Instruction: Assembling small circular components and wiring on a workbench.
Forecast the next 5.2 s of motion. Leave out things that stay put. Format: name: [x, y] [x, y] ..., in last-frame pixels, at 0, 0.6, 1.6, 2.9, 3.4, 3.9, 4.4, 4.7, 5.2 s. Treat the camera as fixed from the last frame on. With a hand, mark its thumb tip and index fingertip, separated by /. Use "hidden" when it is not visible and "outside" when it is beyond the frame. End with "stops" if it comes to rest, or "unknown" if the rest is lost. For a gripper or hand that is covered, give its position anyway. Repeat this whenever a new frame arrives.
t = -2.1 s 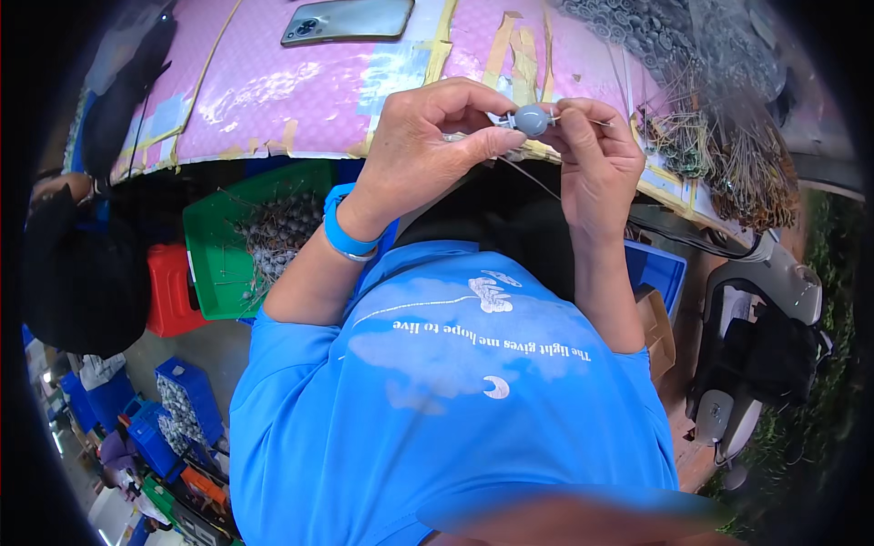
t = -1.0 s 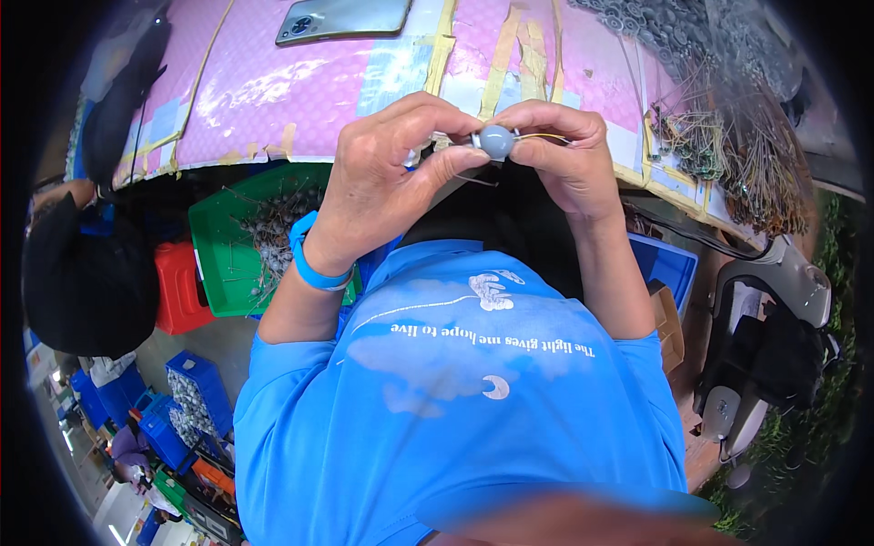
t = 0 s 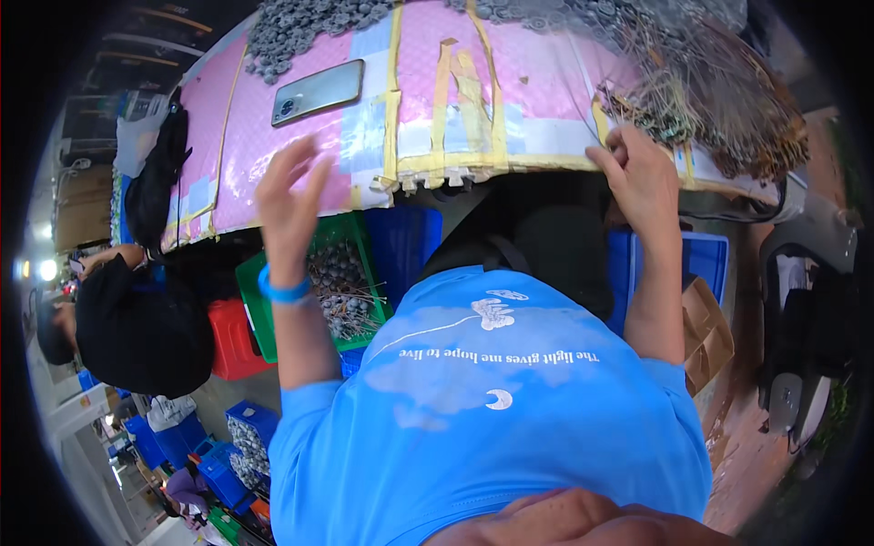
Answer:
grey round plastic base: hidden [447, 17] [478, 132] [502, 167] [482, 142] [491, 149] [475, 122] [478, 127] [489, 148]
thin wire lead with small component: hidden [611, 109] [512, 169] [518, 195] [502, 167] [510, 170] [492, 147] [498, 150] [508, 156]
grey domed plastic cap: hidden hidden hidden hidden hidden hidden [541, 73] [496, 119] [500, 145]
left hand: [326, 160]/[313, 137] [442, 30]/[446, 11] [470, 140]/[486, 107] [503, 182]/[506, 144] [488, 161]/[487, 121] [496, 167]/[497, 130] [488, 142]/[477, 104] [487, 147]/[479, 104] [491, 160]/[494, 124]
right hand: [596, 151]/[615, 149] [598, 133]/[612, 126] [522, 170]/[525, 169] [512, 132]/[501, 134] [545, 41]/[543, 32] [552, 37]/[555, 28] [555, 74]/[553, 61] [509, 135]/[504, 108] [508, 156]/[501, 136]

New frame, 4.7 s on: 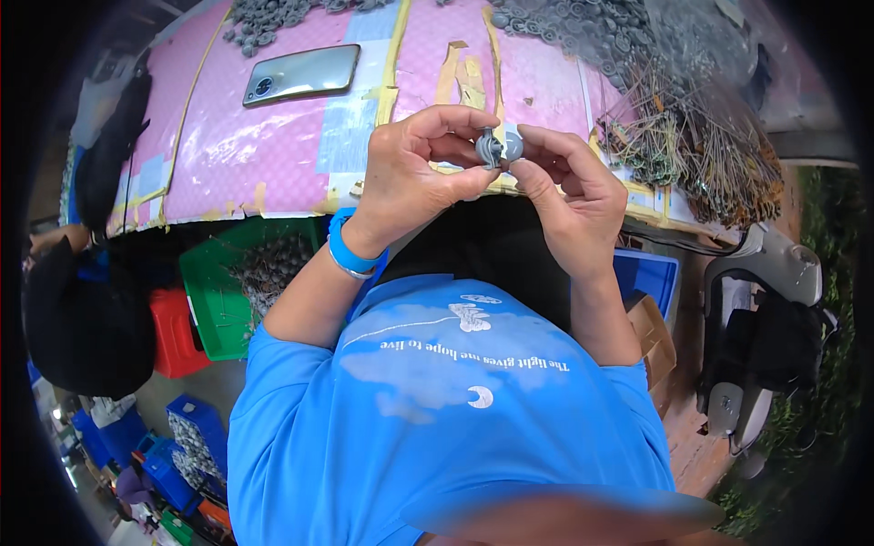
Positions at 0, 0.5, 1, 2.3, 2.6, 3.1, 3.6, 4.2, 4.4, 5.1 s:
grey round plastic base: [488, 147] [494, 170] [518, 172] [248, 238] hidden hidden hidden hidden hidden hidden
thin wire lead with small component: [500, 173] [511, 182] [523, 193] [267, 225] hidden hidden hidden hidden hidden hidden
grey domed plastic cap: [509, 143] [506, 169] [528, 172] [251, 236] hidden hidden hidden hidden hidden hidden
grey round plastic base: hidden hidden hidden hidden hidden hidden [473, 117] [482, 150] [479, 168] [507, 204]
thin wire lead with small component: hidden hidden hidden hidden hidden hidden [550, 149] [503, 196] [480, 203] [509, 226]
left hand: [493, 170]/[493, 124] [491, 183]/[506, 148] [510, 195]/[531, 144] [255, 247]/[247, 226] [268, 186]/[257, 156] outside [472, 118]/[481, 95] [473, 151]/[490, 123] [468, 158]/[490, 142] [500, 192]/[513, 179]
right hand: [518, 162]/[520, 135] [511, 182]/[507, 160] [538, 174]/[516, 147] [531, 167]/[531, 140] [602, 167]/[617, 163] [615, 155]/[614, 153] [560, 148]/[555, 149] [516, 196]/[514, 195] [493, 208]/[495, 198] [531, 159]/[512, 154]

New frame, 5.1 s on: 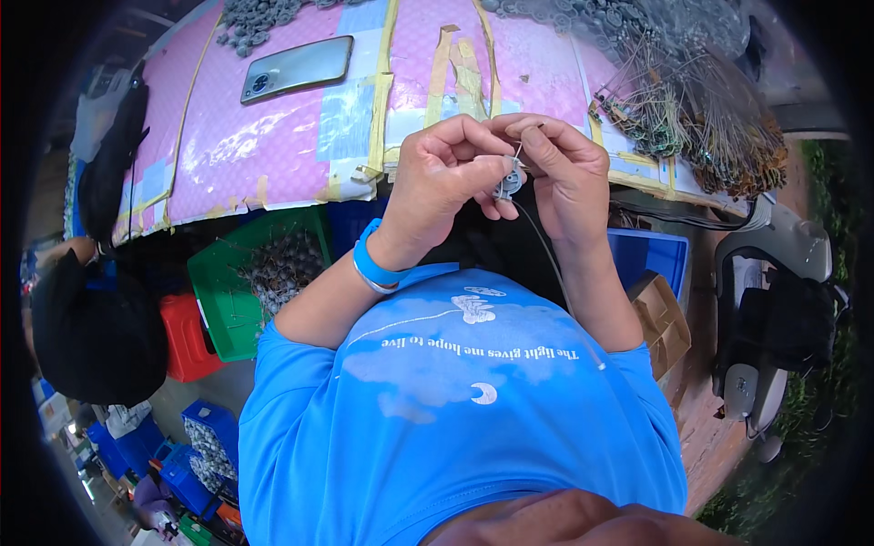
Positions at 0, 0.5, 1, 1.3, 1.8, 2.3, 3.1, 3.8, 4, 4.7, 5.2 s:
grey round plastic base: [509, 179] [497, 137] [498, 140] [496, 139] [485, 130] [486, 149] [518, 149] [496, 141] [432, 165] hidden hidden
thin wire lead with small component: [513, 201] [518, 167] [517, 165] [514, 165] [506, 155] [512, 160] [523, 168] [475, 185] hidden hidden hidden
grey domed plastic cap: hidden hidden hidden [558, 53] [551, 70] [500, 146] [527, 149] [497, 138] [434, 160] hidden hidden
left hand: [502, 166]/[513, 154] [504, 165]/[503, 112] [501, 160]/[502, 123] [502, 159]/[502, 120] [496, 151]/[485, 110] [490, 170]/[487, 124] [516, 171]/[525, 119] [485, 166]/[475, 144] [418, 184]/[411, 164] [337, 42]/[331, 23] [384, 6]/outside
right hand: [530, 132]/[511, 129] [511, 96]/[501, 92] [565, 42]/[570, 42] [583, 58]/[584, 46] [555, 78]/[550, 60] [511, 161]/[507, 137] [541, 142]/[514, 121] [524, 121]/[510, 113] [468, 148]/[456, 141] [588, 124]/[590, 123] [629, 116]/[616, 105]

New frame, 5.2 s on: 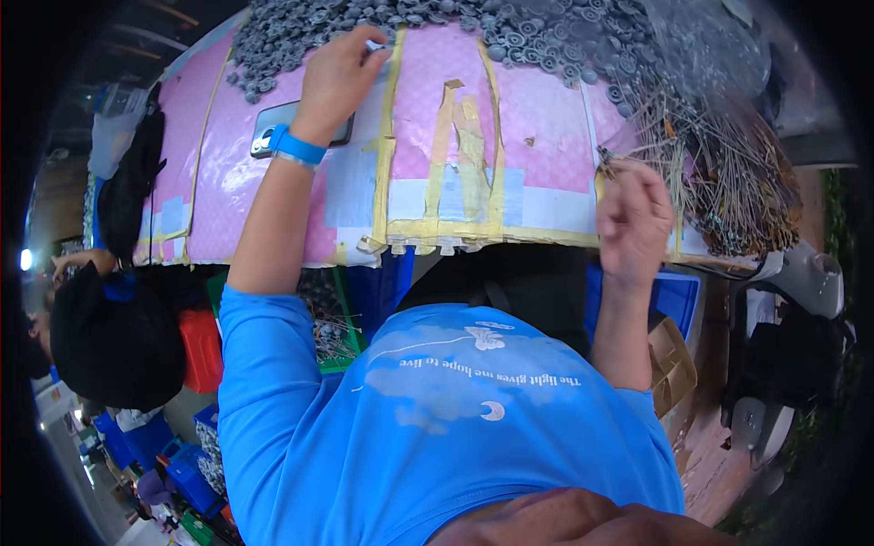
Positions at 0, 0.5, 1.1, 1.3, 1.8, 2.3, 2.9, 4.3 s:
grey round plastic base: [374, 46] [446, 178] [477, 213] [485, 214] [481, 218] [503, 266] [500, 235] [457, 223]
thin wire lead with small component: [605, 160] [620, 209] [515, 250] [497, 255] [485, 255] [501, 294] [511, 267] hidden
left hand: [385, 55]/[382, 43] [444, 171]/[451, 159] [482, 226]/[486, 196] [485, 231]/[495, 190] [461, 212]/[483, 187] [497, 259]/[517, 238] [495, 252]/[503, 211] [463, 241]/[456, 198]
right hand: [633, 182]/[620, 170] [641, 224]/[624, 213] [539, 254]/[526, 236] [518, 257]/[510, 246] [506, 259]/[503, 243] [518, 236]/[502, 228] [503, 193]/[493, 195] [485, 232]/[481, 200]

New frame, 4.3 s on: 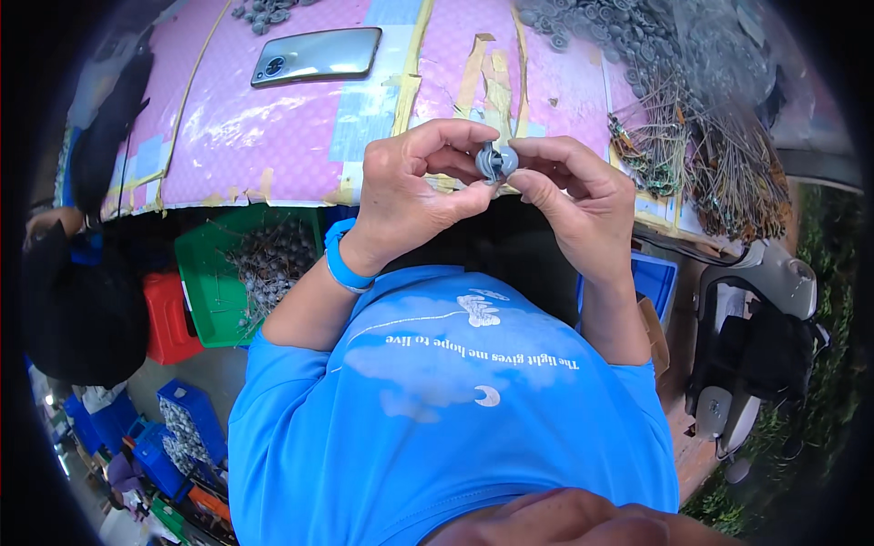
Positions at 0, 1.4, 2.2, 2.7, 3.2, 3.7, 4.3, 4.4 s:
grey round plastic base: [489, 162] [543, 166] [456, 179] hidden hidden hidden hidden hidden
thin wire lead with small component: hidden [542, 190] [455, 204] hidden hidden hidden hidden hidden
grey domed plastic cap: [505, 161] [549, 165] [458, 176] hidden hidden hidden hidden hidden
left hand: [491, 183]/[492, 137] [524, 192]/[548, 133] [434, 199]/[429, 174] [239, 210]/[223, 183] outside outside [464, 145]/[473, 118] [466, 148]/[475, 121]
right hand: [518, 175]/[517, 143] [560, 167]/[535, 132] [505, 163]/[496, 152] [635, 128]/[640, 116] [644, 146]/[651, 136] [612, 120]/[618, 103] [600, 154]/[604, 137] [596, 161]/[599, 143]

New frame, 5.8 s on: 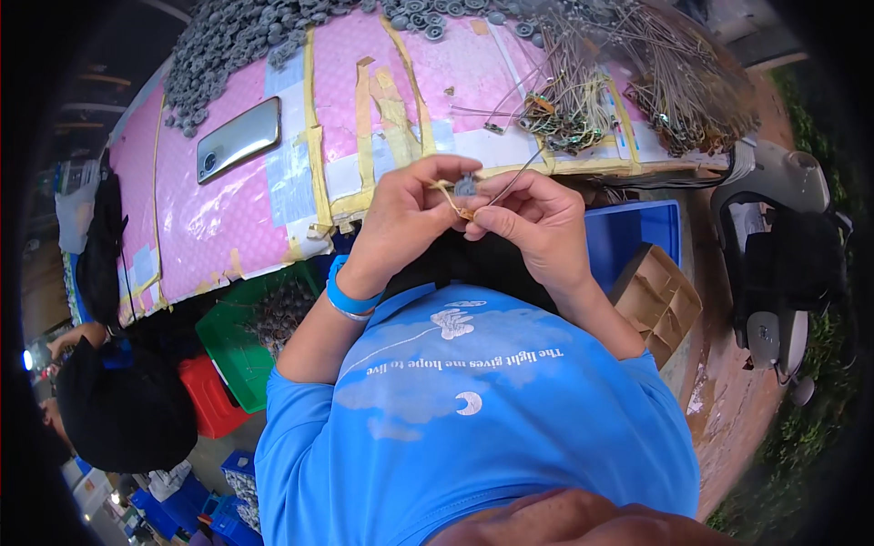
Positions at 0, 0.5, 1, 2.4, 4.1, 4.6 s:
grey round plastic base: [464, 187] [431, 171] [418, 176] [441, 217] [439, 186] [411, 169]
thin wire lead with small component: [466, 213] [459, 217] [442, 229] [451, 238] [464, 204] [441, 185]
grey domed plastic cap: hidden hidden hidden hidden [487, 31] [456, 68]
left hand: [471, 203]/[473, 167] [425, 174]/[435, 144] [407, 176]/[420, 152] [428, 202]/[444, 190] [442, 208]/[439, 158] [421, 188]/[407, 146]
right hand: [488, 212]/[488, 192] [474, 217]/[473, 199] [455, 228]/[454, 215] [454, 164]/[441, 165] [506, 36]/[506, 24] [467, 73]/[464, 59]

